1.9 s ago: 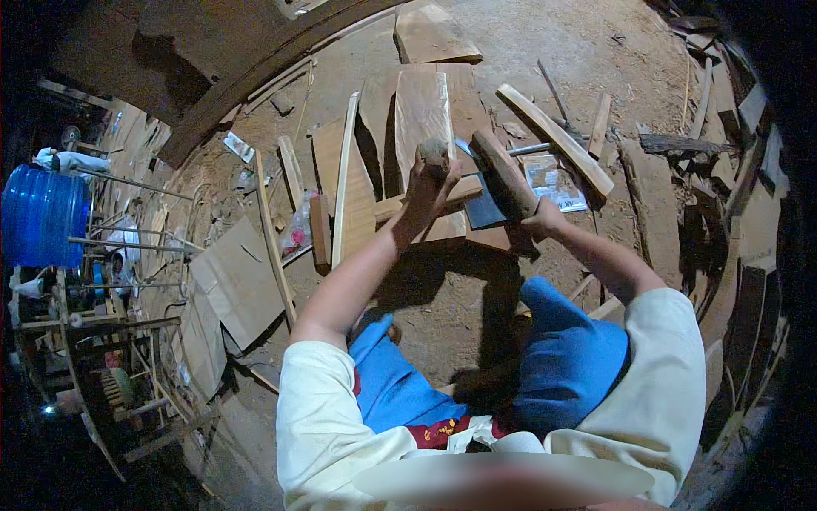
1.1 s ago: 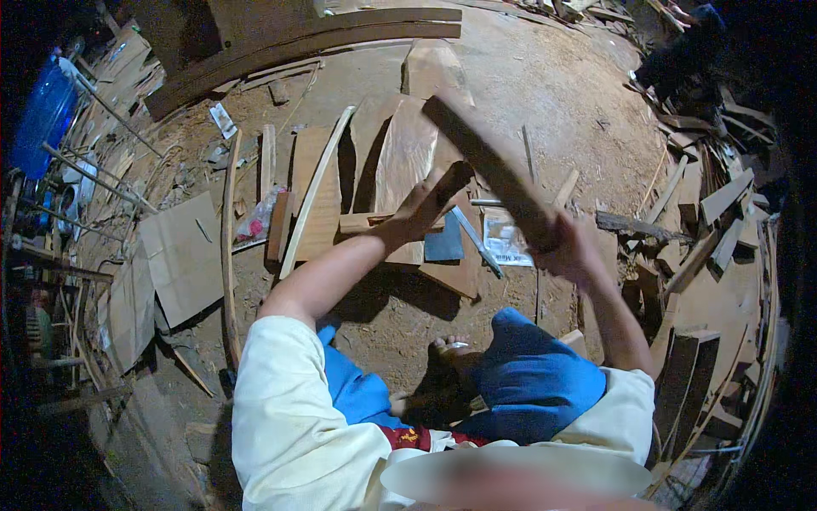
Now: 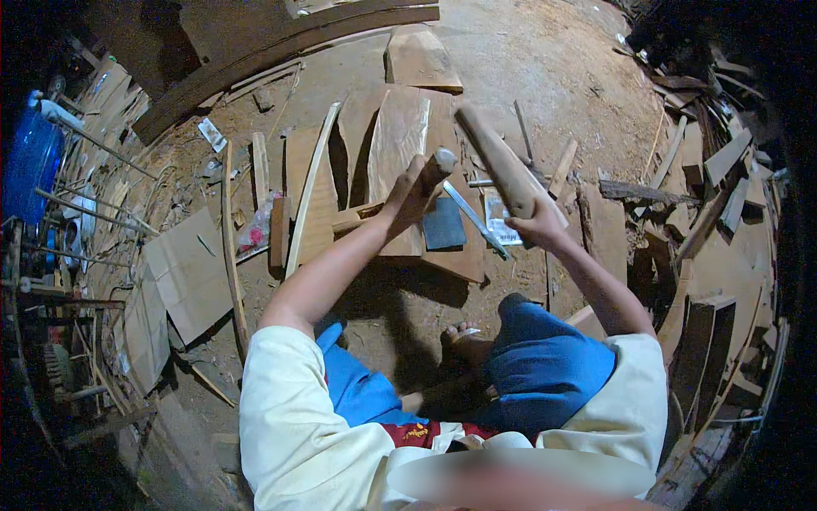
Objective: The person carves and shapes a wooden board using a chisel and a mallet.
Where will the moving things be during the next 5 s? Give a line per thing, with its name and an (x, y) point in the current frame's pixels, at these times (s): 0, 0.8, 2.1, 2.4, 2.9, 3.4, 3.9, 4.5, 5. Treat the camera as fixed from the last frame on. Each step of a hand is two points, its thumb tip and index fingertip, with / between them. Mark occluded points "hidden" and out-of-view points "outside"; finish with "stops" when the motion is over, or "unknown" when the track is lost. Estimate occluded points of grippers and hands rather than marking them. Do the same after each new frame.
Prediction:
wooden-handled chisel: (435, 171) (436, 172) (466, 218) (461, 207) (429, 181) (399, 166) (426, 167) (439, 164) (435, 166)
wooden club mallet: (498, 164) (464, 221) (464, 221) (464, 221) (464, 221) (464, 221) (457, 210) (492, 162) (512, 105)
short wooden workpiece with mortise: (374, 213) (374, 213) (387, 218) stops
left hand: (443, 187)/(433, 160) (444, 183)/(437, 166) (388, 228)/(382, 197) (387, 228)/(382, 197) (397, 228)/(391, 192) (430, 165)/(420, 166) (451, 172)/(434, 176) (456, 174)/(446, 160) (448, 177)/(440, 168)
right hand: (509, 222)/(518, 211) (480, 167)/(476, 137) (502, 223)/(501, 223) (496, 204)/(499, 203) (434, 173)/(455, 165) (438, 132)/(430, 137) (458, 261)/(477, 246) (508, 222)/(512, 207) (542, 205)/(556, 171)

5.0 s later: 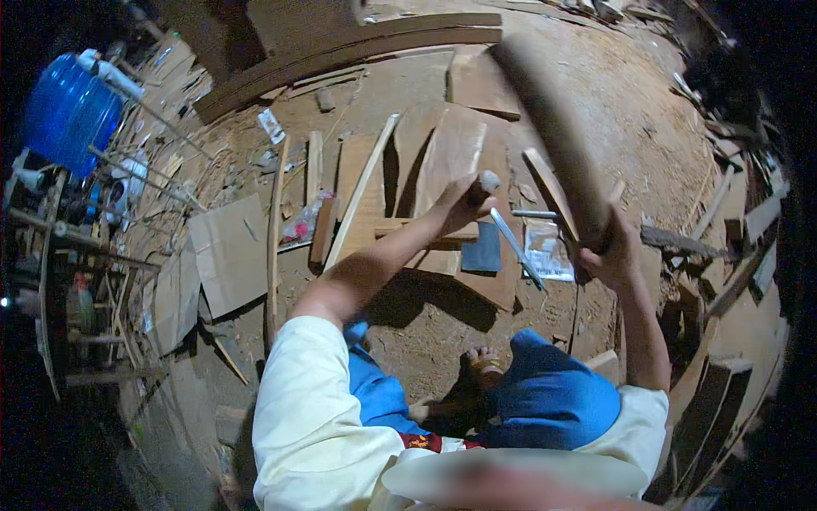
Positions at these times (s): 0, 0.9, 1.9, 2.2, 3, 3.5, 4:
wooden-handled chisel: (480, 192) (484, 195) (471, 212) (478, 216) (498, 258) (501, 244) (494, 213)
wooden club mallet: (557, 143) (519, 233) (508, 245) stops
left hand: (492, 204)/(485, 194) (498, 208)/(492, 193) (457, 248)/(458, 209) (434, 245)/(431, 212) stops
right hand: (575, 244)/(594, 212) (515, 277)/(532, 265) (475, 200)/(472, 183) (485, 214)/(482, 196) (516, 281)/(524, 265) (527, 254)/(531, 249) (526, 208)/(529, 182)

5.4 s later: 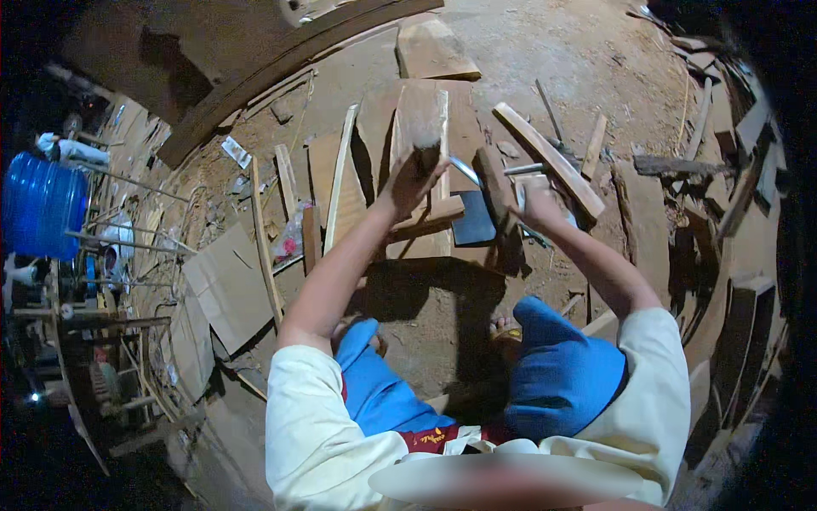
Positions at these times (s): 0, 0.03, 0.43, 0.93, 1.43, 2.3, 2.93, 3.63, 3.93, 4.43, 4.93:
wooden-handled chisel: (425, 155) (425, 153) (449, 166) (440, 163) (438, 165) (436, 166) (432, 168) (413, 164) (425, 175) (435, 155) (456, 152)
wooden club mallet: (500, 204) (500, 204) (495, 197) (497, 180) (451, 150) (468, 146) (491, 194) (487, 215) stops
left hand: (445, 165)/(438, 156) (444, 164)/(436, 155) (449, 149)/(462, 157) (443, 156)/(451, 152) (455, 176)/(450, 156) (454, 181)/(445, 163) (448, 180)/(443, 165) (447, 186)/(443, 164) (415, 228)/(398, 199) (419, 229)/(399, 209) (402, 224)/(393, 207)
right hand: (502, 205)/(520, 177) (507, 218)/(527, 190) (507, 220)/(514, 219) (506, 223)/(520, 208) (536, 198)/(527, 151) (540, 209)/(542, 172) (501, 236)/(517, 220) (392, 165)/(393, 152) (395, 150)/(399, 147) (408, 109)/(414, 115) (450, 90)/(463, 103)

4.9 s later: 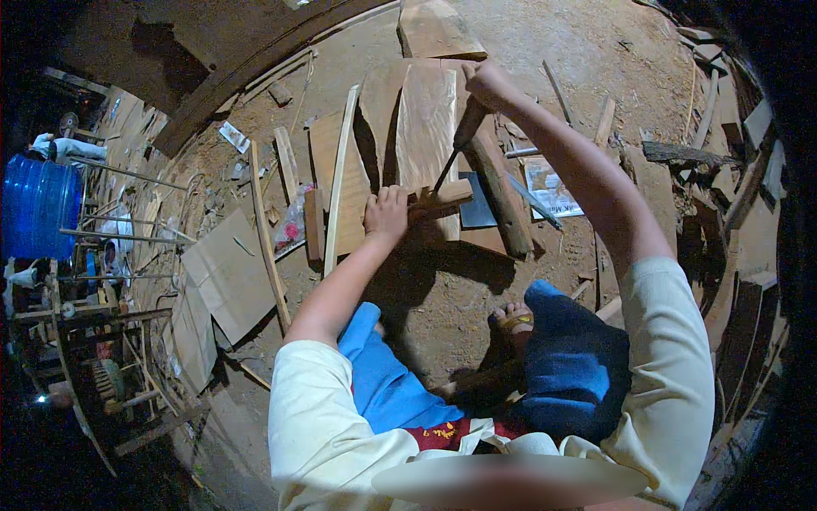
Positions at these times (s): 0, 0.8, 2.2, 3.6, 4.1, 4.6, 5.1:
wooden-handled chisel: (465, 132) (493, 168) (485, 167) (461, 164) (470, 156) (444, 151) (448, 144)
wooden club mallet: (500, 193) (500, 193) (500, 193) (500, 193) (500, 193) (495, 187) (513, 174)
left hand: (408, 206)/(399, 189) (423, 211)/(402, 189) (423, 211)/(404, 190) (439, 197)/(418, 162) (483, 170)/(475, 148) (465, 162)/(452, 142) (469, 158)/(455, 142)
right hand: (458, 68)/(471, 82) (523, 152)/(527, 150) (513, 148)/(517, 148) (470, 172)/(481, 145) (501, 96)/(497, 101) (505, 232)/(526, 220) (541, 226)/(552, 200)

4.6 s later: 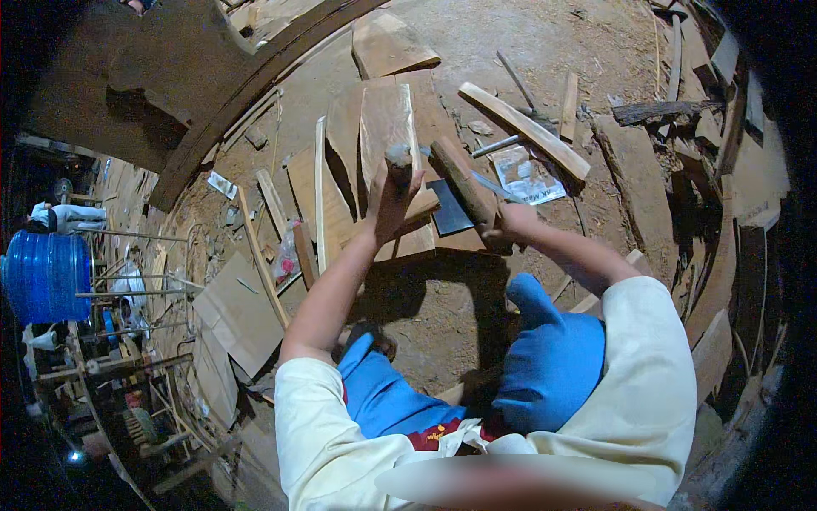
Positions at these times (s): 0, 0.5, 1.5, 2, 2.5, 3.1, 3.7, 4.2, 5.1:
wooden-handled chisel: (400, 169) (401, 162) (399, 155) (398, 167) (413, 165) (421, 162) (420, 177) (449, 178) (460, 183)
wooden club mallet: (467, 189) (481, 173) (421, 118) (438, 68) (473, 174) (444, 209) stops
left hand: (421, 175)/(405, 158) (423, 171)/(408, 159) (421, 168)/(405, 141) (418, 172)/(404, 168) (429, 176)/(414, 152) (436, 175)/(424, 157) (401, 240)/(385, 203) (403, 238)/(387, 201) unknown
right hand: (486, 230)/(505, 214) (519, 217)/(527, 189) (520, 179)/(522, 133) (498, 160)/(505, 122) (485, 216)/(498, 194) (420, 135)/(421, 97) (420, 179)/(422, 155) (468, 163)/(478, 147) (489, 171)/(495, 153)

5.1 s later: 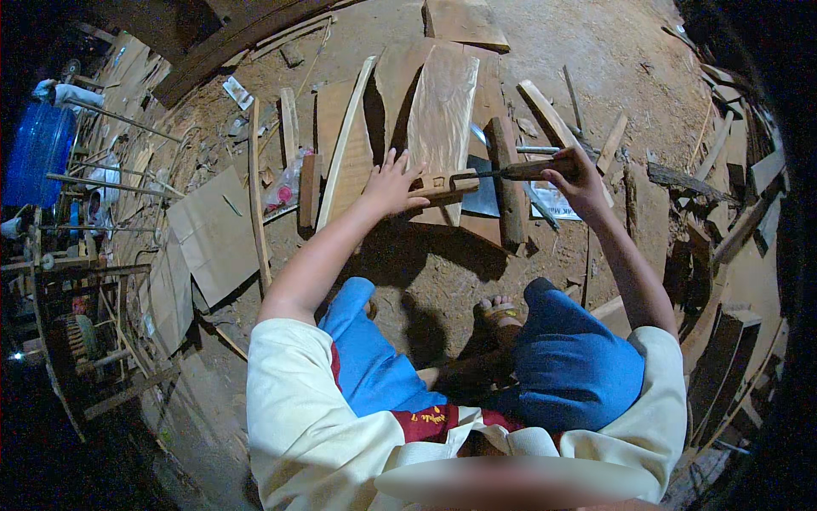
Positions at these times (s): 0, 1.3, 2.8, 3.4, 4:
wooden-handled chisel: (511, 171) (475, 156) (421, 117) (458, 129) (495, 133)
short wooden workpiece with mortise: hidden (429, 191) (441, 178) (441, 178) (431, 181)
right hand: (544, 171)/(554, 157) (482, 160)/(488, 128) (519, 190)/(526, 175) (456, 137)/(447, 97) (502, 83)/(514, 102)

